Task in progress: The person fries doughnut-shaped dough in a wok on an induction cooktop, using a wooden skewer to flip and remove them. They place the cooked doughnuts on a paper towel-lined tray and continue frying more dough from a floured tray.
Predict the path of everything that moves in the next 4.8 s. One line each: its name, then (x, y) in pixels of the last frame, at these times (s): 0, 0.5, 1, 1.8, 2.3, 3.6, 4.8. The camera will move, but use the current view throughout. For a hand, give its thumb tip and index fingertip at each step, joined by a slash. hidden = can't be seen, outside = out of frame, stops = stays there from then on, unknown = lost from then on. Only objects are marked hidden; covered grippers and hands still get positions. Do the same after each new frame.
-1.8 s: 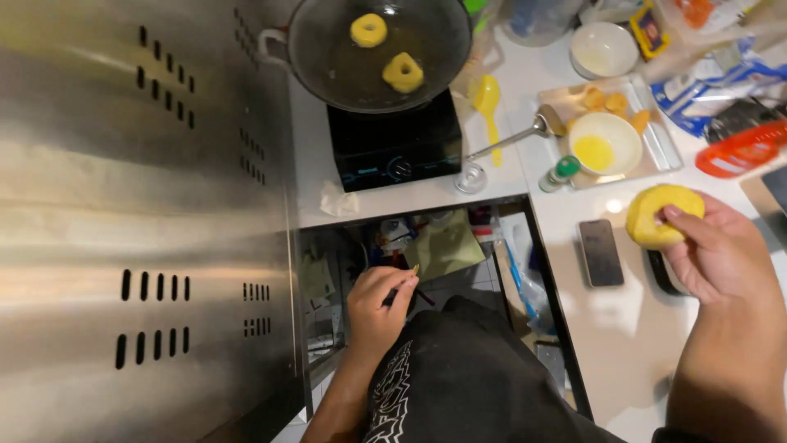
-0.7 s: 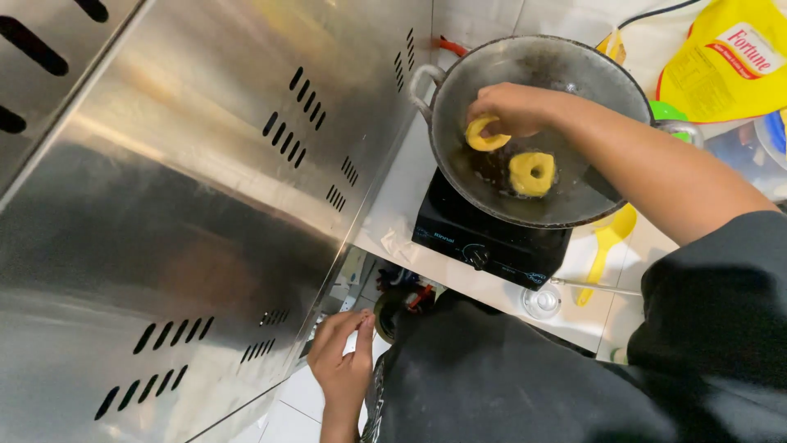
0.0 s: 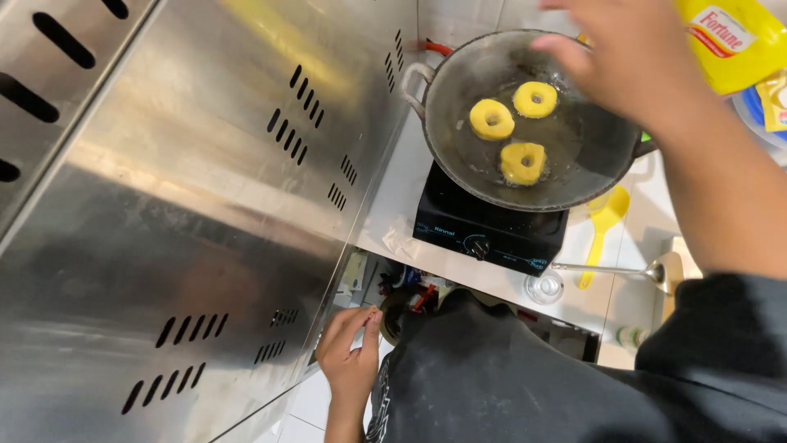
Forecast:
raw dough ring: (492, 119) (492, 119) (492, 119) (492, 119) (492, 119) (492, 119) (503, 100)
wooden skewer: hidden hidden (439, 398) (588, 316) (557, 165) (589, 88) (510, 92)
wooden skewer: hidden hidden (434, 398) (369, 347) (364, 297) (428, 260) (348, 303)
left hand: (377, 314)/(377, 311) (401, 336)/(404, 338) (440, 407)/(443, 411) (370, 359)/(368, 348) (359, 313)/(356, 308) (426, 273)/(426, 268) (354, 322)/(345, 316)
right hand: (540, 46)/(548, 14) (453, 329)/(455, 314) (441, 412)/(443, 403) (609, 350)/(612, 344) (601, 165)/(584, 162) (634, 81)/(630, 84) (540, 78)/(536, 82)

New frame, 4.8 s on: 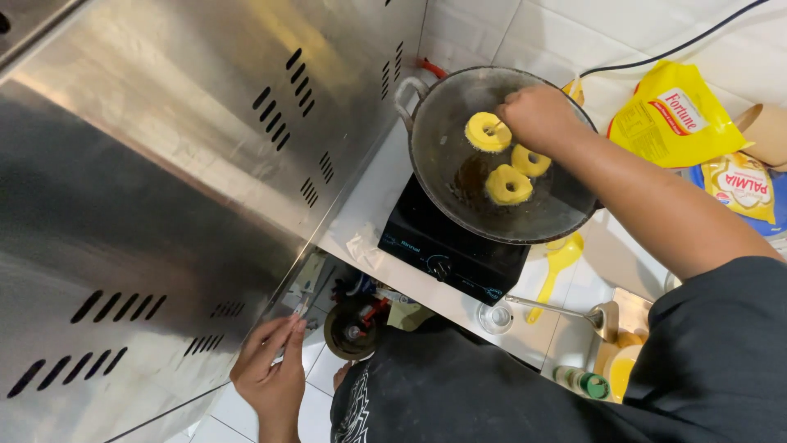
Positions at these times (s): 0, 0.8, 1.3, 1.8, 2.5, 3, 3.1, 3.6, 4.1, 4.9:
wooden skewer: (496, 126) (507, 124) (525, 166) (565, 149) (509, 279) (387, 404) (403, 426) outside outside outside
wooden skewer: (303, 304) (300, 298) (292, 315) (277, 359) (302, 396) (384, 402) (400, 424) outside outside outside
left hand: (306, 324)/(297, 317) (299, 315)/(292, 309) (288, 333)/(285, 324) (274, 374)/(272, 364) (298, 411)/(297, 400) outside outside outside outside unknown
right hand: (524, 118)/(520, 122) (552, 130)/(541, 132) (559, 169)/(556, 172) (577, 174)/(575, 178) (509, 311)/(514, 299) (377, 435)/(380, 430) outside outside outside outside

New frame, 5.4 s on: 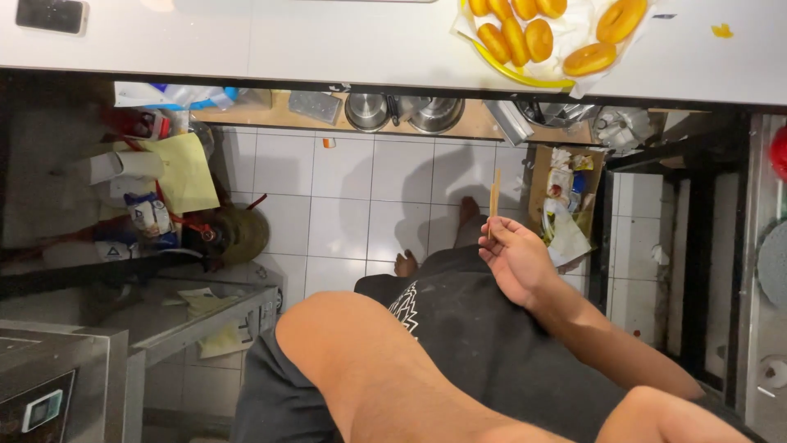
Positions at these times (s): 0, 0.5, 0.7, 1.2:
wooden skewer: (494, 199) (532, 105) (596, 85) (604, 50)
wooden skewer: (494, 199) (532, 105) (596, 85) (604, 50)
left hand: (534, 301)/(503, 282) (683, 13)/outside (478, 81)/(456, 85) (452, 198)/(438, 212)
right hand: (496, 220)/(491, 223) (544, 137)/(538, 146) (603, 101)/(594, 104) (621, 42)/(620, 39)

